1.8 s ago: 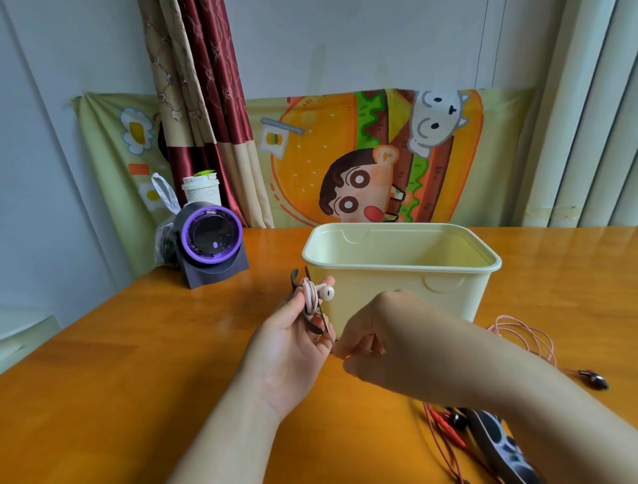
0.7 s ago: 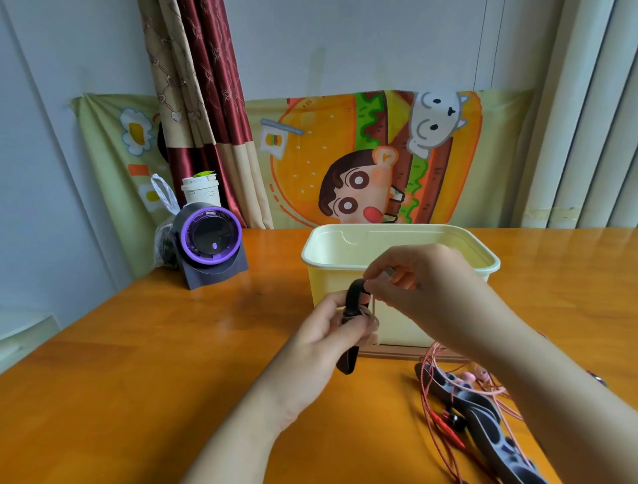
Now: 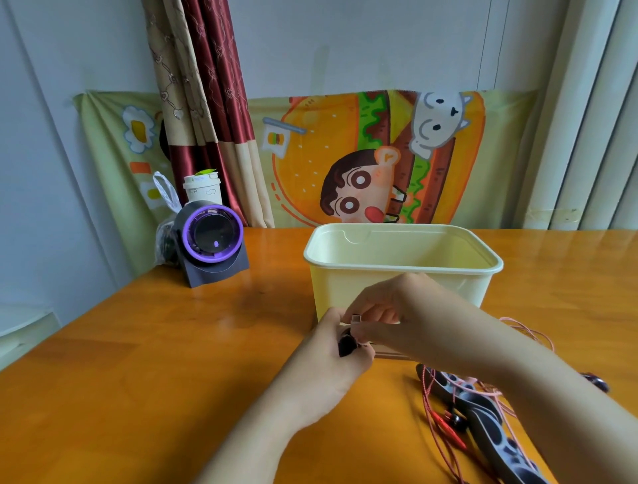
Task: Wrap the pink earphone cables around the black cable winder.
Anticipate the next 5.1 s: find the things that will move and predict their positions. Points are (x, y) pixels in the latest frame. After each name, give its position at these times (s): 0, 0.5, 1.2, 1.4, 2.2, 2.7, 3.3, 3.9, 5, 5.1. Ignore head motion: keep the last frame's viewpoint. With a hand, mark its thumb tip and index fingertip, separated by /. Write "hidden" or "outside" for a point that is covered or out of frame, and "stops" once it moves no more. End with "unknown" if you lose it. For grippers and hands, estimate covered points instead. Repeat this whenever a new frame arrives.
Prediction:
black cable winder with pale pink earphones: (351, 339) (356, 349) (352, 351) (354, 353) (352, 352) (365, 355) (369, 356) (368, 363) (353, 335) (344, 328)
left hand: (377, 337)/(375, 320) (373, 348)/(373, 339) (362, 343)/(358, 320) (359, 345)/(353, 311) (373, 348)/(358, 305) (393, 364)/(372, 310) (396, 376)/(376, 320) (394, 379)/(376, 315) (357, 294)/(366, 306) (334, 289)/(360, 308)
right hand: (348, 326)/(337, 325) (344, 323)/(344, 328) (347, 326)/(349, 334) (349, 331)/(353, 337) (353, 331)/(349, 335) (353, 337)/(346, 336) (355, 334)/(346, 339) (358, 347)/(351, 351) (353, 301)/(335, 291) (362, 311)/(346, 303)

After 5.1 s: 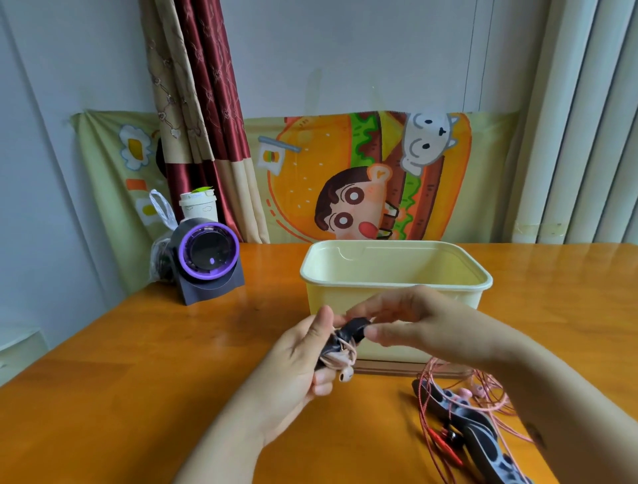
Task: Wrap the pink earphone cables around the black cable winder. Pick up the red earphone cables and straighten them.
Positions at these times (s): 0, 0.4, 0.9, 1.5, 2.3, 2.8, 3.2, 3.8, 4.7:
black cable winder with pale pink earphones: (341, 346) (382, 243) hidden hidden hidden hidden hidden hidden hidden
red earphones: (443, 445) (443, 445) (443, 445) (424, 443) (280, 323) (273, 334) (281, 278) (257, 277) (262, 302)
tangled pink earphones: (485, 394) (485, 394) (485, 394) outside (566, 422) outside outside outside outside
left hand: (332, 308)/(356, 326) (319, 303)/(328, 301) (395, 378)/(406, 372) (437, 378)/(432, 344) (232, 250)/(246, 241) (219, 242)/(247, 236) (180, 103)/(219, 96) (166, 151)/(203, 133) (181, 186)/(220, 176)
right hand: (359, 329)/(343, 321) (408, 242)/(404, 231) (468, 354)/(449, 348) (539, 437)/(509, 425) (583, 372)/(598, 357) (511, 333)/(533, 304) (445, 316)/(440, 337) (528, 283)/(548, 316) (510, 289)/(475, 292)

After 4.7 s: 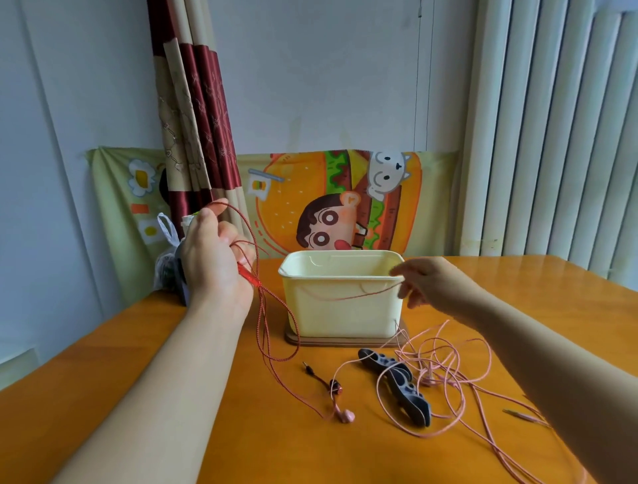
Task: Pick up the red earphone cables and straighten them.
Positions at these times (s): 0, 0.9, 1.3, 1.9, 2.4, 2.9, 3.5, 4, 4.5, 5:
red earphones: (249, 277) (201, 281) (193, 292) (227, 280) (201, 264) (184, 299) (201, 288) (205, 305) (262, 284) (252, 267)
left hand: (206, 208)/(228, 203) (149, 226)/(170, 219) (165, 226)/(188, 226) (218, 252)/(239, 227) (151, 268)/(151, 228) (160, 304)/(178, 315) (189, 274)/(196, 296) (250, 327)/(257, 346) (255, 254)/(277, 263) (246, 219)/(261, 202)
right hand: (405, 271)/(387, 275) (378, 233)/(370, 263) (301, 301)/(286, 290) (225, 296)/(231, 268) (291, 273)/(285, 292) (315, 255)/(314, 263) (239, 230)/(237, 230) (229, 238)/(220, 237) (344, 336)/(345, 333) (358, 336)/(361, 329)

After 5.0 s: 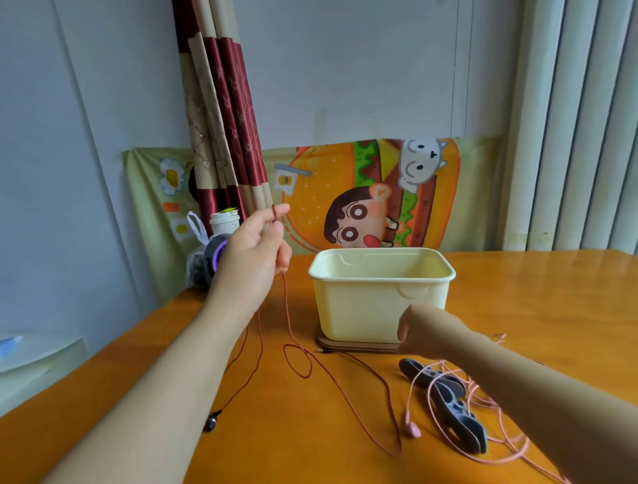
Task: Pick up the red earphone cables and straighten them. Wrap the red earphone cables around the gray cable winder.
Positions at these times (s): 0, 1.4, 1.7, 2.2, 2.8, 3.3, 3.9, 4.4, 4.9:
red earphones: (283, 274) (317, 349) (312, 357) (327, 312) (397, 272) (365, 315) (381, 357) (386, 363) (384, 364)
gray cable winder: (429, 377) (322, 271) (304, 285) (304, 296) (278, 296) (300, 299) (300, 307) (313, 319) (336, 324)
left hand: (276, 221)/(290, 201) (338, 258)/(351, 269) (314, 277)/(335, 282) (322, 285)/(338, 289) (291, 276)/(303, 290) (313, 286)/(325, 303) (313, 288)/(329, 300) (322, 298)/(330, 306) (348, 333)/(351, 310)
right hand: (396, 343)/(398, 335) (350, 229)/(329, 248) (320, 261)/(301, 292) (322, 297)/(322, 312) (413, 226)/(406, 235) (326, 267)/(332, 244) (334, 281)/(338, 296) (331, 293)/(336, 302) (330, 293)/(333, 303)

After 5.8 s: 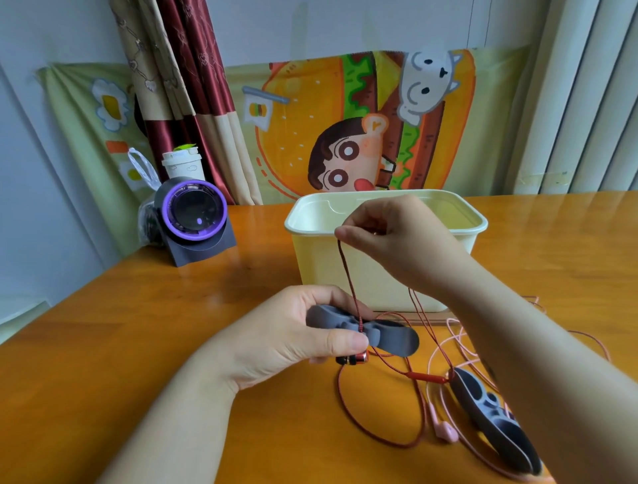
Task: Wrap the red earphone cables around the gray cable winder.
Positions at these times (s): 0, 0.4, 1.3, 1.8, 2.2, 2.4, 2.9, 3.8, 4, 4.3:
red earphones: (399, 359) (394, 354) (378, 363) stops
gray cable winder: (362, 330) (310, 265) (290, 257) (299, 258) stops
left hand: (370, 341)/(379, 321) (307, 254)/(321, 252) (283, 243)/(306, 244) (301, 251)/(312, 252) (295, 248)/(316, 249) (296, 250)/(315, 251) (298, 249)/(319, 246) (296, 250)/(311, 247) stops
right hand: (334, 228)/(343, 239) (347, 198)/(344, 179) (302, 267)/(301, 256) (310, 262)/(314, 250) (295, 264)/(312, 259) (290, 270)/(305, 265) (310, 266)/(311, 265) (312, 267)/(319, 247) (308, 265)/(305, 237) (313, 265)/(307, 242)

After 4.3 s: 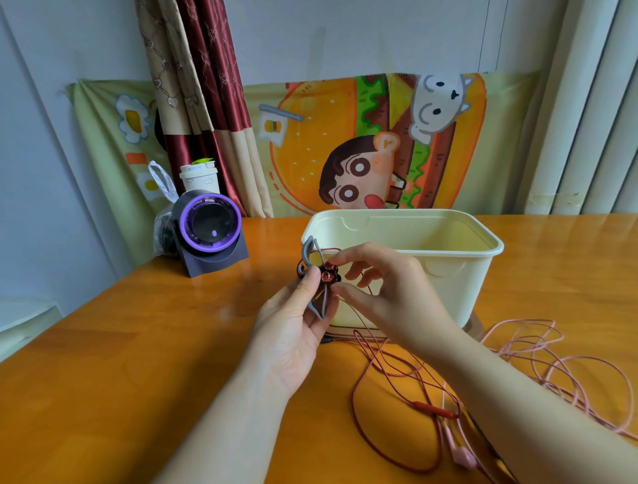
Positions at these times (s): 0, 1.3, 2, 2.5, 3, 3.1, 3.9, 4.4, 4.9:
gray cable winder: (314, 275) (323, 270) (322, 279) (277, 262) (303, 271) (305, 272) (317, 280) (315, 278) (312, 272)
left hand: (316, 267)/(326, 262) (325, 273)/(340, 257) (328, 290)/(331, 259) (280, 258)/(286, 245) (307, 265)/(312, 252) (308, 263)/(314, 251) (318, 279)/(323, 270) (318, 275)/(323, 267) (312, 267)/(323, 258)
right hand: (330, 283)/(326, 260) (352, 244)/(343, 220) (333, 286)/(332, 315) (343, 272)/(343, 299) (304, 293)/(313, 245) (310, 287)/(312, 259) (331, 284)/(327, 261) (328, 284)/(323, 249) (334, 284)/(325, 267)

